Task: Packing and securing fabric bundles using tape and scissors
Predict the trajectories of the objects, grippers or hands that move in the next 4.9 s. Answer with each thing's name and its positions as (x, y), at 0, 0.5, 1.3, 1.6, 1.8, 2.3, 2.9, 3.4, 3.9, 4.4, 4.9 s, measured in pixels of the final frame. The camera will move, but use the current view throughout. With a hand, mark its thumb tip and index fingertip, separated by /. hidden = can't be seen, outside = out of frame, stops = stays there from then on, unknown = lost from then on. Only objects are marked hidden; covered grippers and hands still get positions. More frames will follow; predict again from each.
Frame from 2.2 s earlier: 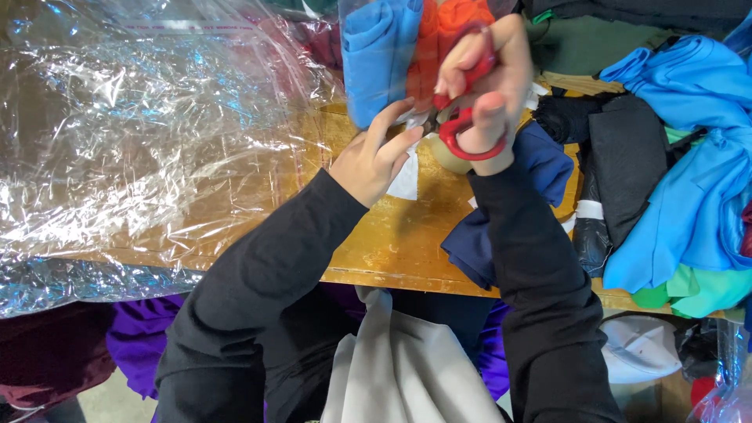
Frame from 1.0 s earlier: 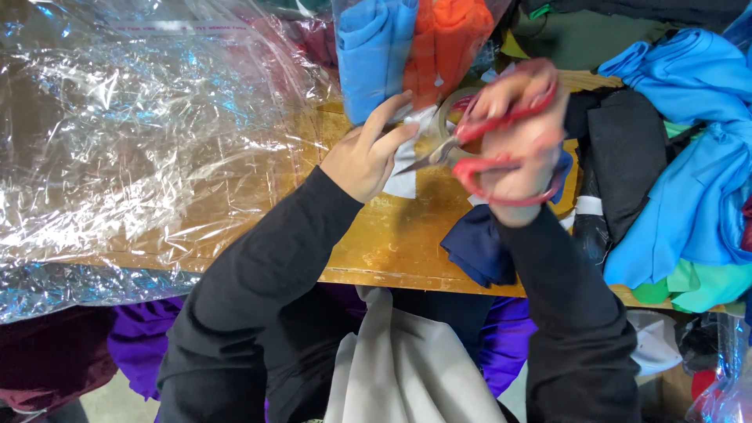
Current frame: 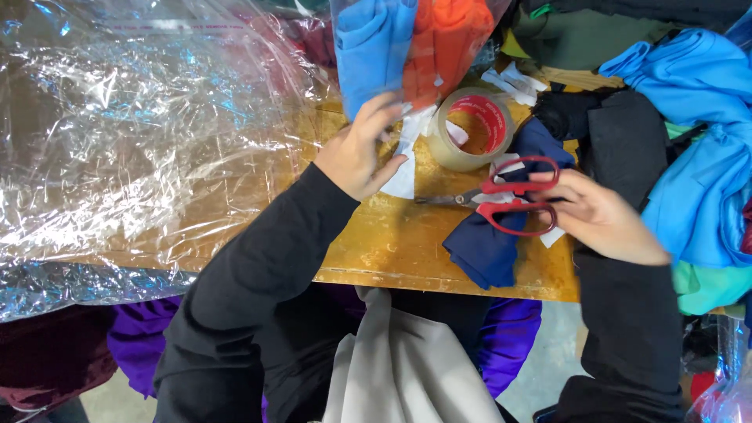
red-handled scissors: (498, 196) (519, 193) stops
clear packing tape roll: (470, 129) (470, 129) (470, 129) (470, 129) (470, 129) (470, 129) (470, 129) (470, 129) (470, 129) (470, 129) (486, 126)
left hand: (403, 154)/(397, 107) (405, 151)/(399, 113) (401, 161)/(401, 106) (398, 159)/(401, 105) (396, 161)/(400, 107) (391, 145)/(389, 90) (395, 144)/(395, 103) (394, 147)/(396, 98) (387, 139)/(388, 87) (375, 126)/(381, 81) (393, 147)/(396, 99)
right hand: (544, 219)/(536, 182) (404, 189)/(400, 163) (419, 136)/(421, 122) (424, 135)/(422, 136) (416, 136)/(412, 127) (444, 128)/(449, 132) (431, 144)/(426, 120) (432, 140)/(422, 119) (433, 144)/(424, 116) (432, 140)/(425, 115) (426, 142)/(425, 114)

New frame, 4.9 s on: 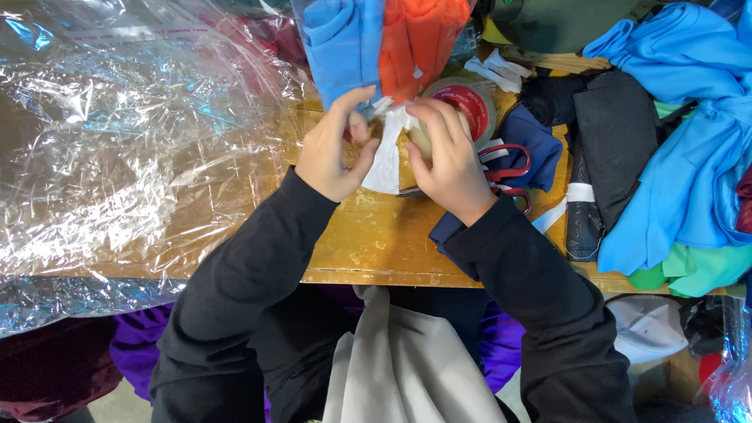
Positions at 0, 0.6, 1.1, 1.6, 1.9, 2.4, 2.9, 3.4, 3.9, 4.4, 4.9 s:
clear packing tape roll: (456, 115) (474, 111) (475, 117) stops
left hand: (375, 142)/(373, 93) (384, 154)/(368, 79) (395, 170)/(380, 99) (381, 143)/(389, 114) (378, 143)/(390, 115) (376, 142)/(390, 123) stops
right hand: (408, 136)/(405, 107) (458, 151)/(438, 113) (406, 157)/(405, 163) (583, 63)/(569, 73) (592, 58)/(593, 72) (558, 71)/(556, 72) (571, 74)/(557, 73) (603, 52)/(591, 69) (592, 57)/(603, 76) (600, 54)/(616, 62) (607, 56)/(588, 46)

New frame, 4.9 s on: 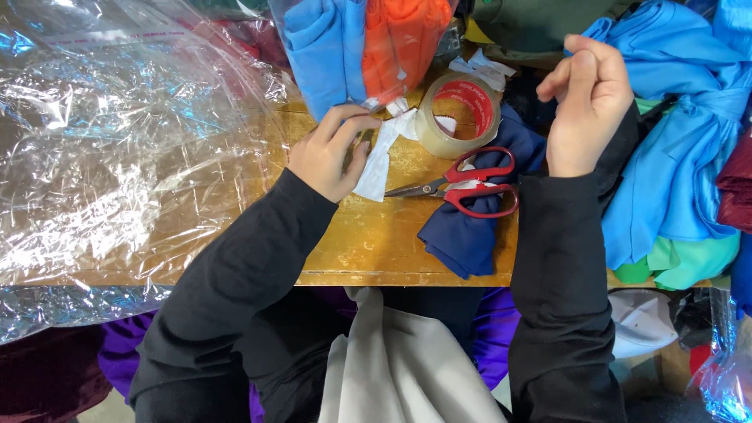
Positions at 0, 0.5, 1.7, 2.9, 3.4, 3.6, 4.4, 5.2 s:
red-handled scissors: (462, 184) (462, 184) (462, 184) (464, 185) (487, 179) (481, 203) (447, 159) (442, 150)
left hand: (357, 141)/(376, 124) (357, 140)/(374, 124) (374, 137)/(371, 140) (378, 148)/(372, 144) stops
right hand: (585, 53)/(567, 44) (536, 75)/(543, 46) (556, 89)/(535, 59) (468, 201)/(465, 168) (499, 193)/(497, 174) (510, 200)/(484, 169) (492, 134)/(470, 119) (450, 155)/(449, 108)

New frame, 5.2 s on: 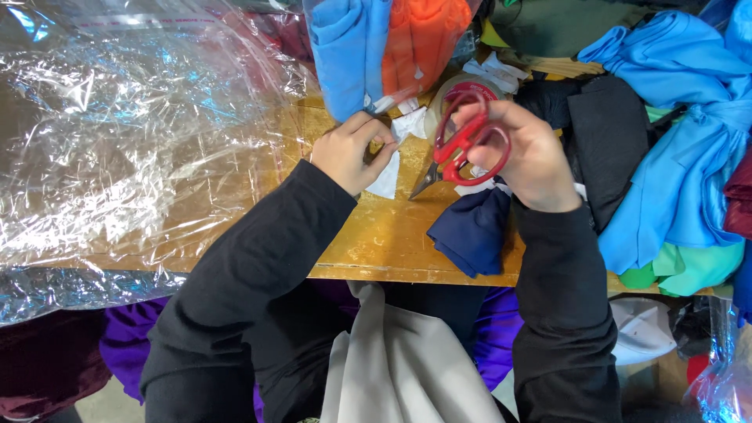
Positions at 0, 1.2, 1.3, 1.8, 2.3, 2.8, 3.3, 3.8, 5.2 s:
red-handled scissors: (458, 148) (437, 102) (435, 102) (431, 104) (433, 102) (434, 102) (431, 104) (424, 108) (426, 109)
right hand: (465, 155)/(465, 108) (457, 90)/(444, 56) (455, 87)/(443, 59) (444, 74)/(440, 64) (458, 94)/(434, 47) (466, 98)/(446, 53) (458, 95)/(443, 55) (441, 94)/(431, 63) (446, 90)/(433, 68)

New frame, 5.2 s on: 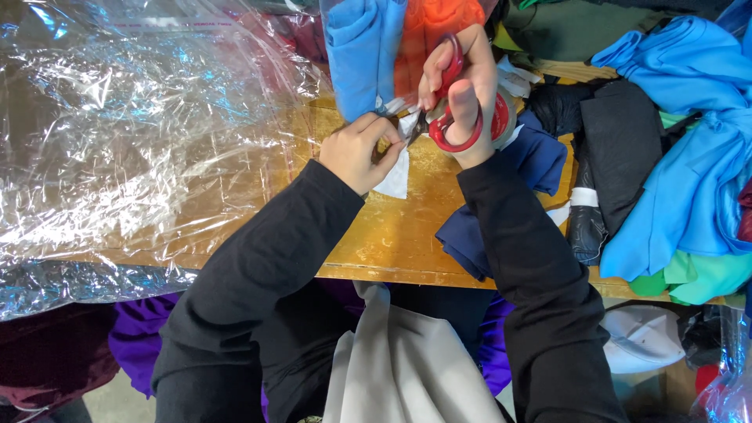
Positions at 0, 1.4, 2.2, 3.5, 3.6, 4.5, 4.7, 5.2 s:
red-handled scissors: (438, 109) (497, 100) (429, 203) stops
clear packing tape roll: (493, 119) (493, 119) (493, 119) (472, 118) stops
left hand: (400, 141)/(391, 143) (393, 131)/(384, 133) (405, 148)/(395, 93) (406, 157)/(415, 127) (406, 157)/(415, 127) (401, 152)/(415, 129) stops
right hand: (461, 90)/(447, 68) (557, 27)/(518, 35) (428, 156)/(429, 124) (466, 94)/(472, 95) (467, 91)/(470, 93) (463, 88)/(466, 88) (462, 85)/(469, 83) (467, 92)/(467, 96)

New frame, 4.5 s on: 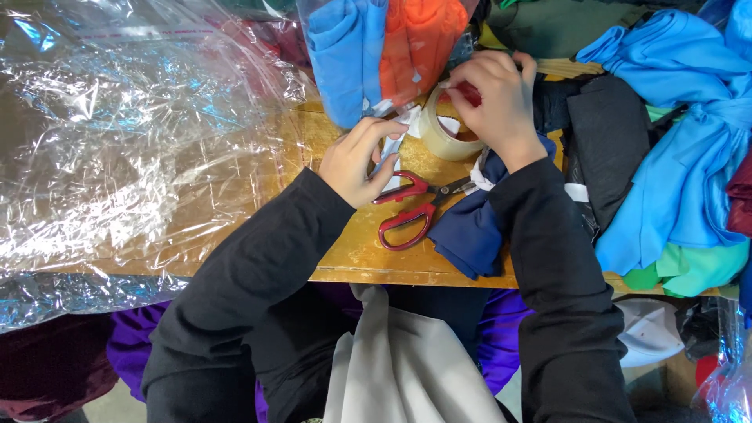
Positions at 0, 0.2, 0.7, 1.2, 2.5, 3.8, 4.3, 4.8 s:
red-handled scissors: (419, 204) (419, 204) (419, 204) (419, 204) (419, 204) (419, 204) (419, 204) (396, 210)
clear packing tape roll: (456, 120) (457, 120) (456, 118) (456, 118) (460, 119) (481, 121) (495, 114) (482, 125)
left hand: (390, 154)/(402, 131) (389, 155)/(403, 132) (388, 153)/(403, 132) (388, 153)/(403, 133) (397, 141)/(394, 111) (415, 150)/(406, 152) (416, 151)/(411, 153) (402, 154)/(399, 151)
right hand: (451, 88)/(453, 88) (450, 86)/(456, 84) (454, 93)/(455, 96) (448, 84)/(453, 89) (492, 91)/(490, 78) (471, 159)/(544, 98) (469, 145)/(551, 93) (403, 217)/(398, 193)

